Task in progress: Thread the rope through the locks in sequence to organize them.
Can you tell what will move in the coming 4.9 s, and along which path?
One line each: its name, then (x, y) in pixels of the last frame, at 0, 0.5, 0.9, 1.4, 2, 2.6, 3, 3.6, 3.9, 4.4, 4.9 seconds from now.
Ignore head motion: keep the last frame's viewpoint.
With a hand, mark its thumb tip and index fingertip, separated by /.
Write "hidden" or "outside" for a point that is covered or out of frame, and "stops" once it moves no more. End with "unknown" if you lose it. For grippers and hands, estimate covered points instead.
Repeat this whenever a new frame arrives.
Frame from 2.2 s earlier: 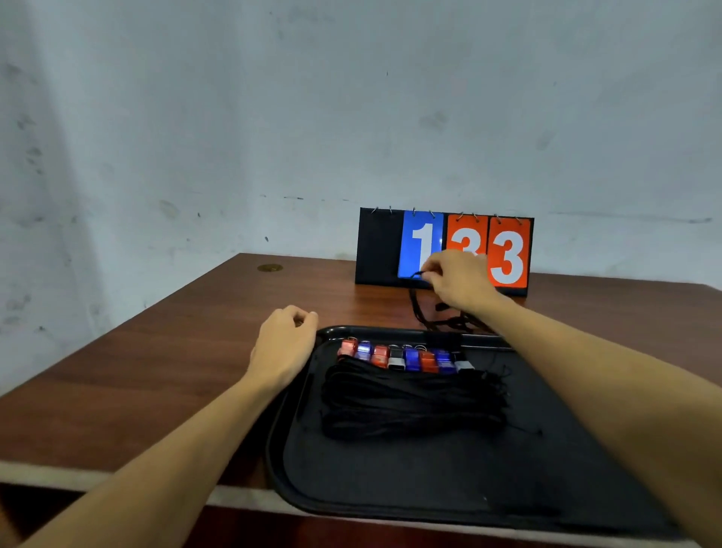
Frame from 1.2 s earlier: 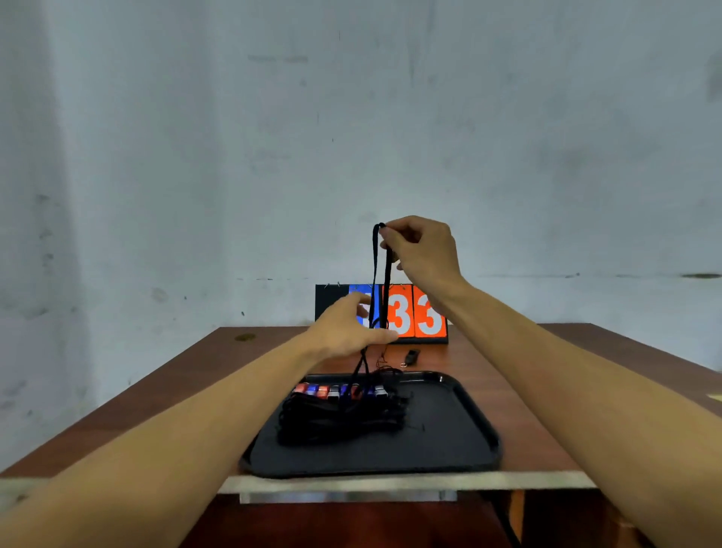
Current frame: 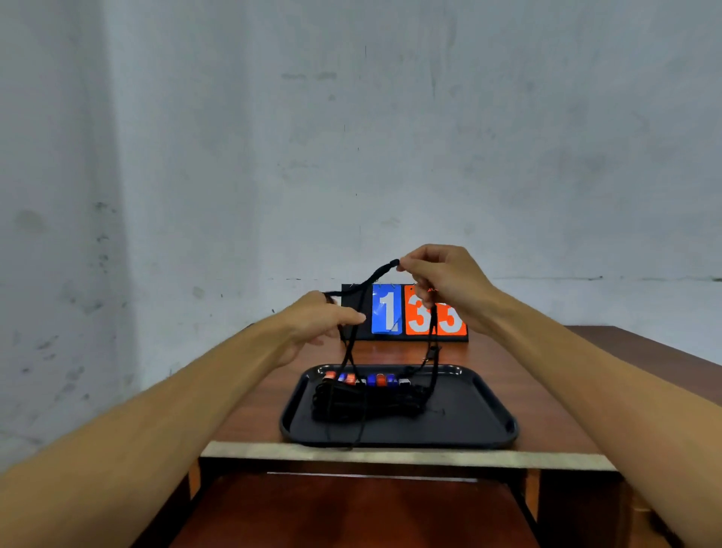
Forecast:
black lanyard cord: (354, 328) (366, 356) (344, 377) (358, 401) (359, 425) (360, 432) (356, 423) (369, 344) (381, 336) (372, 302) (348, 360)
black lanyard cord: (433, 339) (450, 367) (468, 414) (491, 402) (479, 406) (444, 395) (487, 393) (449, 317) (396, 360) stops
left hand: (366, 316)/(348, 314) (402, 281)/(402, 305) (338, 282)/(351, 298) (387, 318)/(394, 329) (419, 376)/(410, 377) (390, 407)/(386, 402) (387, 407)/(384, 399) (403, 264)/(407, 287) (393, 266)/(400, 279) (359, 233)/(373, 241) (344, 281)/(353, 297)
right hand: (404, 262)/(399, 272) (404, 269)/(405, 287) (433, 352)/(436, 360) (424, 420)/(433, 417) (441, 366)/(445, 376) (443, 416)/(454, 411) (466, 362)/(476, 378) (437, 284)/(436, 295) (411, 316)/(419, 314) (384, 284)/(366, 318) (395, 291)/(393, 331)

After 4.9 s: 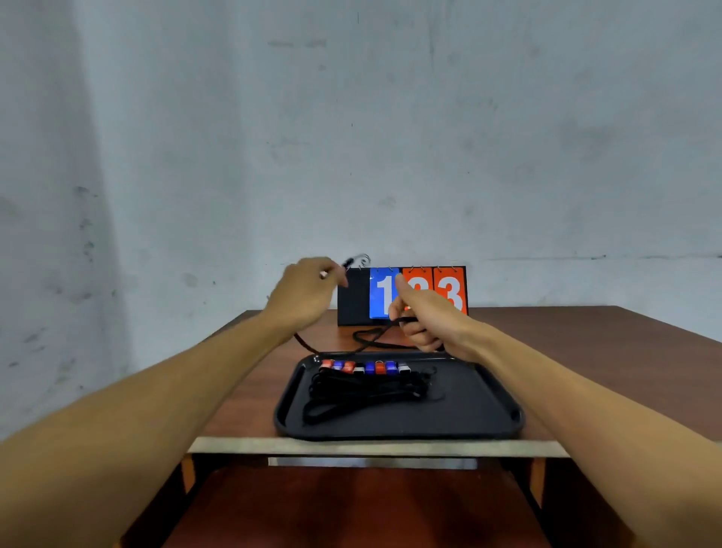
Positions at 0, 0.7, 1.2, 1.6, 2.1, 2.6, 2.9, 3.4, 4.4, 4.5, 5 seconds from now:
black lanyard cord: (344, 351) (370, 319) (373, 358) (368, 397) (362, 404) (363, 399) (363, 405) stops
black lanyard cord: (381, 343) (381, 343) (381, 343) (381, 343) (381, 343) (381, 343) (381, 343) (381, 343) (363, 328) (360, 318) (381, 314)
left hand: (338, 266)/(348, 284) (349, 338)/(353, 356) (333, 356)/(344, 360) (321, 412)/(319, 403) (315, 408)/(322, 401) (320, 401)/(324, 390) (312, 392)/(324, 386) (287, 372)/(300, 370) (304, 347)/(315, 343) (297, 345)/(309, 338) (361, 289)/(347, 265)
right hand: (394, 276)/(392, 319) (401, 288)/(408, 301) (415, 349)/(407, 355) (415, 397)/(407, 388) (410, 404)/(403, 400) (410, 393)/(408, 395) (419, 370)/(419, 373) (430, 348)/(426, 351) (370, 338)/(379, 339) (366, 319)/(370, 323) (359, 273)/(365, 273)

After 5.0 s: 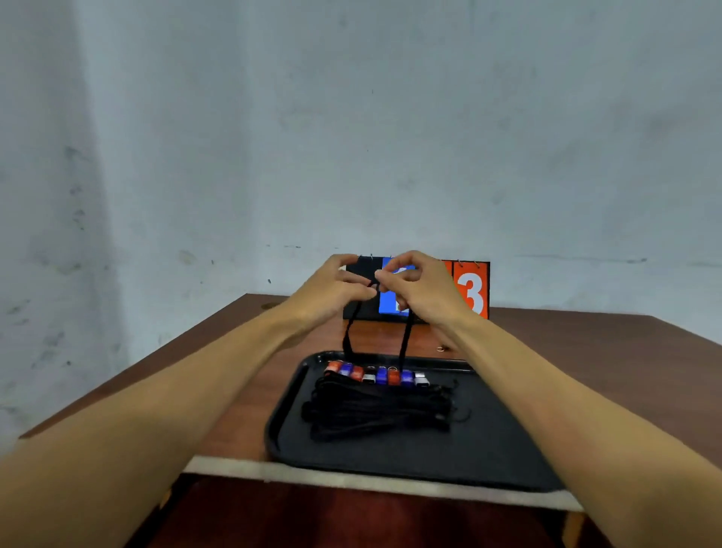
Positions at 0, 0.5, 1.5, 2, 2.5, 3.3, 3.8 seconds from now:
black lanyard cord: (406, 328) (429, 320) (384, 377) (404, 425) (373, 448) (372, 425) (371, 426)
left hand: (377, 288)/(361, 257) (379, 264)/(387, 297) (337, 321)/(323, 325) (340, 401)/(346, 415) (323, 438)/(325, 434) (323, 417)/(317, 412) (321, 420)/(319, 411)
right hand: (377, 269)/(384, 269) (436, 288)/(403, 315) (395, 367)/(393, 398) (443, 373)/(427, 411) (422, 423)/(415, 429) (414, 423)/(414, 420) (416, 419)/(419, 413)

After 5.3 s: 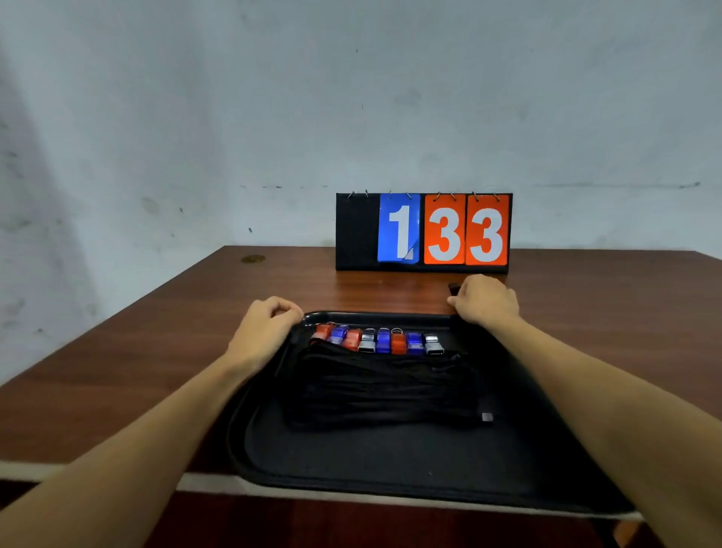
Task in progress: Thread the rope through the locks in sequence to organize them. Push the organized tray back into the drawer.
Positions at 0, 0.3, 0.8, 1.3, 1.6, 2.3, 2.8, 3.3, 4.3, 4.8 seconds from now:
black whistle: (455, 289) (456, 291) (378, 306) (368, 303) (424, 306) (456, 352) (453, 353) (451, 351) (458, 381) outside
black plastic tray: (412, 404) (412, 404) (412, 404) (412, 404) (412, 404) (412, 404) (412, 404) (412, 404) (418, 410) outside
left hand: (299, 312)/(306, 316) (303, 315)/(308, 321) (303, 314)/(311, 323) (302, 315)/(309, 322) (302, 316)/(310, 323) (295, 315)/(305, 321) (295, 315)/(306, 322) (294, 318)/(304, 321) (258, 370)/(242, 387) (149, 483)/(153, 511)
right hand: (447, 294)/(462, 298) (453, 301)/(469, 289) (431, 278)/(440, 282) (364, 298)/(369, 303) (420, 298)/(413, 292) (466, 337)/(453, 338) (451, 343)/(446, 321) (448, 338)/(443, 320) (572, 398)/(576, 396) (643, 524)/outside

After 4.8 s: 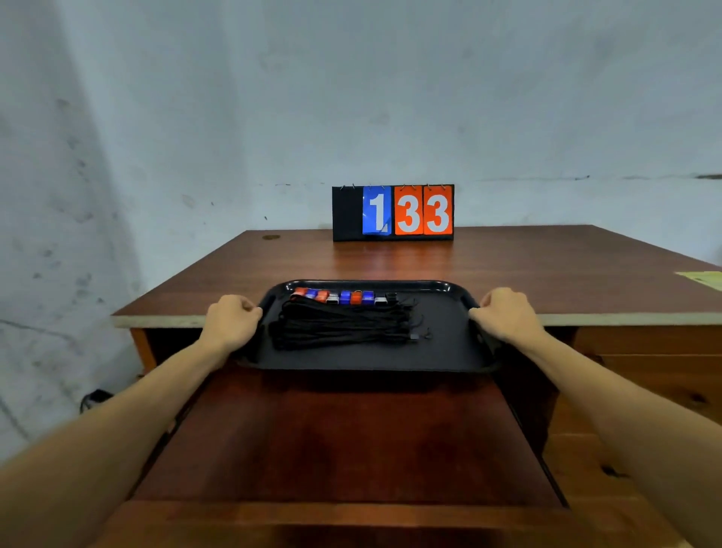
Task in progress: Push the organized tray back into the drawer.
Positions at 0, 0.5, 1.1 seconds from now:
black whistle: (394, 299) (387, 366) (383, 385)
black plastic tray: (367, 327) (359, 396) (358, 420)
left hand: (257, 307)/(257, 323) (225, 371)/(221, 391) (240, 392)/(236, 411)
right hand: (475, 315)/(486, 328) (484, 371)/(497, 380) (465, 392)/(475, 395)

